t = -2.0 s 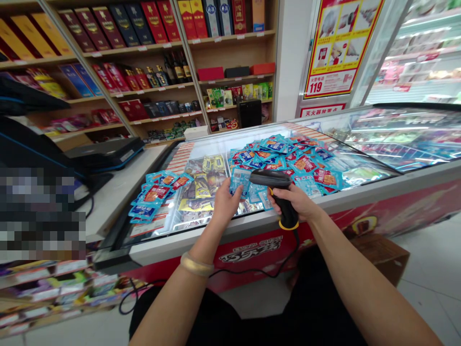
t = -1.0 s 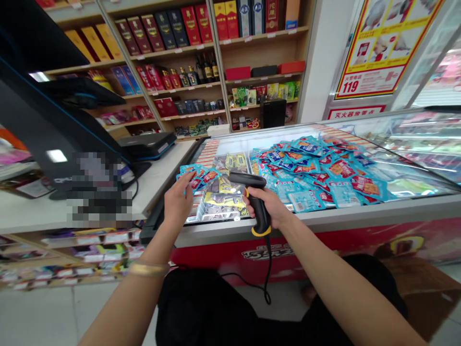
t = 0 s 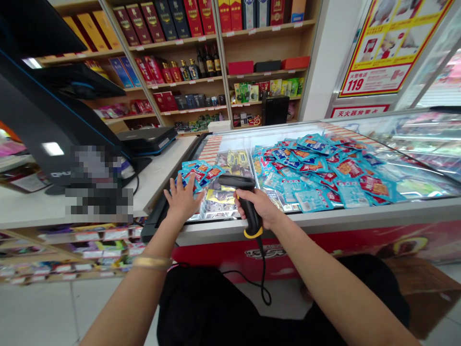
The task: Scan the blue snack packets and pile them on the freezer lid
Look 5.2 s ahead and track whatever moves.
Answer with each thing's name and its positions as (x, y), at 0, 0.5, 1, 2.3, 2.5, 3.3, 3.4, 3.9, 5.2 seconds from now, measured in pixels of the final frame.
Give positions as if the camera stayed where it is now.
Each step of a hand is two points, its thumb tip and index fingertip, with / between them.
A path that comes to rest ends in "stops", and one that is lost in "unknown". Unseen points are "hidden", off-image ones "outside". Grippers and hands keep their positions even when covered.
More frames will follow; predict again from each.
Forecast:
black and yellow barcode scanner: (246, 197) (296, 190) (345, 184) (305, 198) (305, 198) (261, 193) (255, 194) (252, 195) (334, 189)
blue snack packet: (190, 196) (188, 209) (188, 209) (188, 209) (188, 209) hidden hidden hidden hidden
blue snack packet: hidden hidden (314, 192) (258, 177) (258, 177) (189, 186) (189, 185) hidden (192, 200)
left hand: (203, 191)/(193, 175) (240, 186)/(232, 169) (314, 206)/(303, 188) (256, 176)/(249, 175) (257, 176)/(249, 175) (200, 186)/(191, 173) (201, 187)/(191, 174) (202, 177)/(197, 165) (297, 201)/(290, 175)
right hand: (234, 191)/(236, 198) (289, 183)/(284, 188) (342, 175)/(333, 181) (294, 197)/(298, 204) (294, 197)/(298, 204) (249, 188)/(250, 194) (243, 188)/(245, 195) (240, 188)/(242, 195) (327, 184)/(320, 188)

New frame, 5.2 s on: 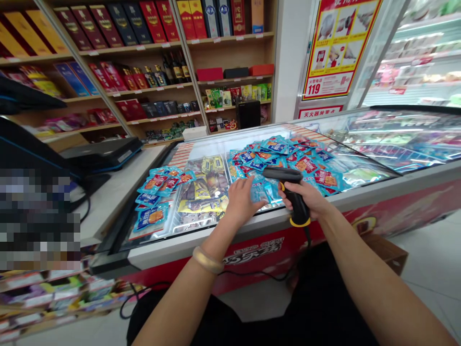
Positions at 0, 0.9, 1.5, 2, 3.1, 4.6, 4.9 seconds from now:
black and yellow barcode scanner: (291, 188) (285, 195) (280, 194) (234, 200) (281, 188) (278, 193) (274, 190)
blue snack packet: (259, 191) (237, 182) (227, 181) (161, 204) (167, 201) stops
blue snack packet: hidden hidden hidden hidden (244, 186) (239, 179) (229, 177)
left hand: (265, 202)/(257, 178) (237, 181)/(230, 180) (226, 181)/(221, 178) (177, 201)/(182, 191) (252, 193)/(236, 184) (241, 182)/(240, 179) (231, 180)/(232, 173)
right hand: (283, 185)/(281, 188) (274, 196)/(280, 202) (268, 193)/(271, 197) (221, 194)/(225, 200) (272, 180)/(270, 186) (268, 190)/(269, 195) (265, 186)/(263, 191)

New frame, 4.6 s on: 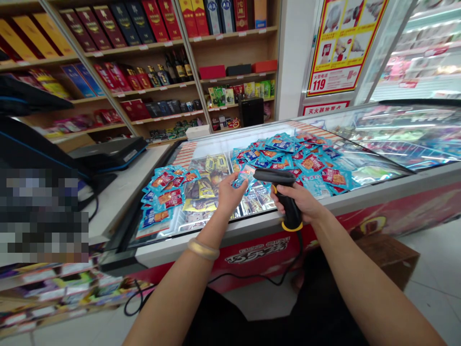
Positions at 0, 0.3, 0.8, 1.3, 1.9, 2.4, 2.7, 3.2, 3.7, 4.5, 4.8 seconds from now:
black and yellow barcode scanner: (284, 191) (280, 189) (232, 190) (225, 193) (287, 181) (314, 178) (310, 179) (308, 180) (306, 180) (277, 188) (276, 190)
blue snack packet: (243, 177) (234, 175) (158, 182) (149, 191) stops
blue snack packet: hidden hidden hidden hidden hidden hidden hidden (261, 179) (259, 177) (246, 183) (246, 184)
left hand: (246, 181)/(245, 177) (235, 178)/(236, 171) (157, 185)/(161, 172) (161, 188)/(152, 180) (250, 182)/(248, 171) (269, 186)/(262, 175) (268, 182)/(252, 172) (268, 183)/(253, 169) (264, 179)/(262, 180) (239, 186)/(239, 181) (240, 184)/(236, 181)
right hand: (274, 188)/(274, 193) (271, 184)/(269, 190) (221, 184)/(223, 191) (214, 186)/(216, 193) (279, 173)/(277, 180) (308, 170)/(304, 176) (303, 170)/(300, 177) (300, 172)/(297, 179) (298, 174)/(296, 180) (266, 182)/(266, 187) (265, 183)/(266, 189)

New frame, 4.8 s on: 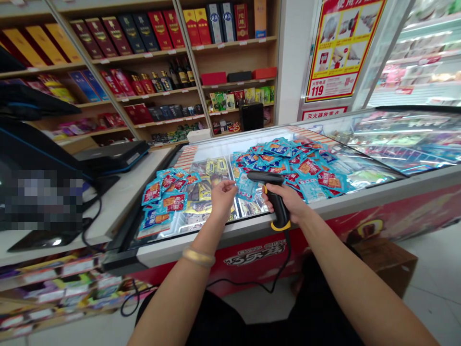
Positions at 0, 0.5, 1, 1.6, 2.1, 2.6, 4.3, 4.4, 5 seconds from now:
black and yellow barcode scanner: (274, 192) (274, 192) (274, 191) (225, 194) (226, 194) (275, 175) (275, 156) stops
blue snack packet: (245, 186) (244, 181) (240, 181) (162, 198) (161, 195) (170, 195) stops
left hand: (239, 187)/(236, 183) (240, 188)/(236, 180) (235, 188)/(233, 180) (176, 204)/(169, 190) (177, 195)/(168, 182) (224, 179)/(218, 165) (236, 158)/(241, 161) unknown
right hand: (263, 186)/(264, 192) (263, 186)/(264, 193) (264, 186)/(265, 192) (215, 188)/(217, 194) (216, 188)/(218, 194) (266, 170)/(267, 176) (268, 152)/(267, 159) stops

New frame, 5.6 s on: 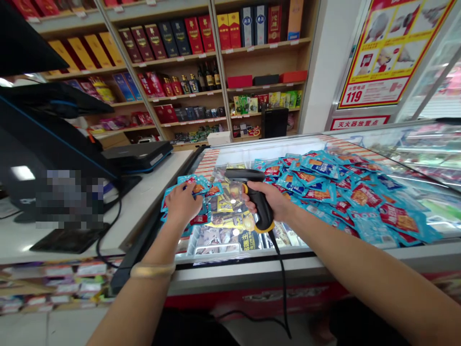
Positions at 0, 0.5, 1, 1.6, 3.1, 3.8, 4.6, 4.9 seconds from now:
black and yellow barcode scanner: (255, 190) (276, 181) (360, 165) (349, 170) (330, 189) (303, 193) (267, 194) (237, 200)
blue snack packet: hidden hidden hidden (305, 185) (277, 169) (246, 178) (209, 175) (181, 197)
left hand: (197, 192)/(196, 180) (230, 183)/(228, 172) (319, 172)/(314, 152) (300, 199)/(303, 180) (276, 168)/(271, 169) (244, 178)/(243, 178) (212, 176)/(213, 174) (200, 201)/(188, 186)
right hand: (247, 184)/(245, 192) (267, 174)/(265, 182) (354, 155)/(345, 162) (342, 160)/(337, 167) (321, 183)/(316, 191) (294, 189)/(290, 197) (254, 188)/(256, 196) (223, 194)/(229, 203)

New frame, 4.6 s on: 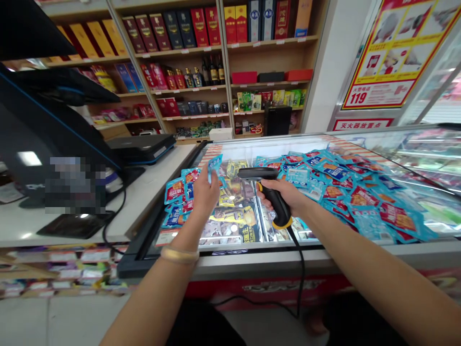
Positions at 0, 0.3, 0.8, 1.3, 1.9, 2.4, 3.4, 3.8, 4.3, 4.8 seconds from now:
black and yellow barcode scanner: (270, 188) (241, 193) (242, 194) (281, 175) (327, 165) (326, 169) (321, 174) (320, 172) (254, 188) (245, 194)
blue snack packet: (215, 167) (185, 189) (189, 185) (189, 183) (189, 180) (189, 180) (189, 180) (189, 180) hidden hidden
blue snack packet: hidden hidden hidden hidden (292, 177) (275, 165) (277, 167) (271, 161) (188, 174) (188, 185)
left hand: (217, 170)/(217, 168) (203, 194)/(191, 179) (207, 190)/(193, 174) (226, 176)/(214, 165) (296, 182)/(280, 178) (275, 171)/(272, 164) (277, 173)/(274, 165) (266, 168)/(266, 160) (196, 180)/(197, 170) (210, 186)/(198, 173)
right hand: (258, 182)/(259, 190) (228, 187)/(232, 196) (229, 187)/(232, 195) (271, 167)/(270, 176) (319, 156)/(316, 164) (319, 161)/(316, 168) (314, 167)/(309, 175) (313, 165)/(309, 173) (243, 181)/(244, 190) (235, 187)/(236, 195)

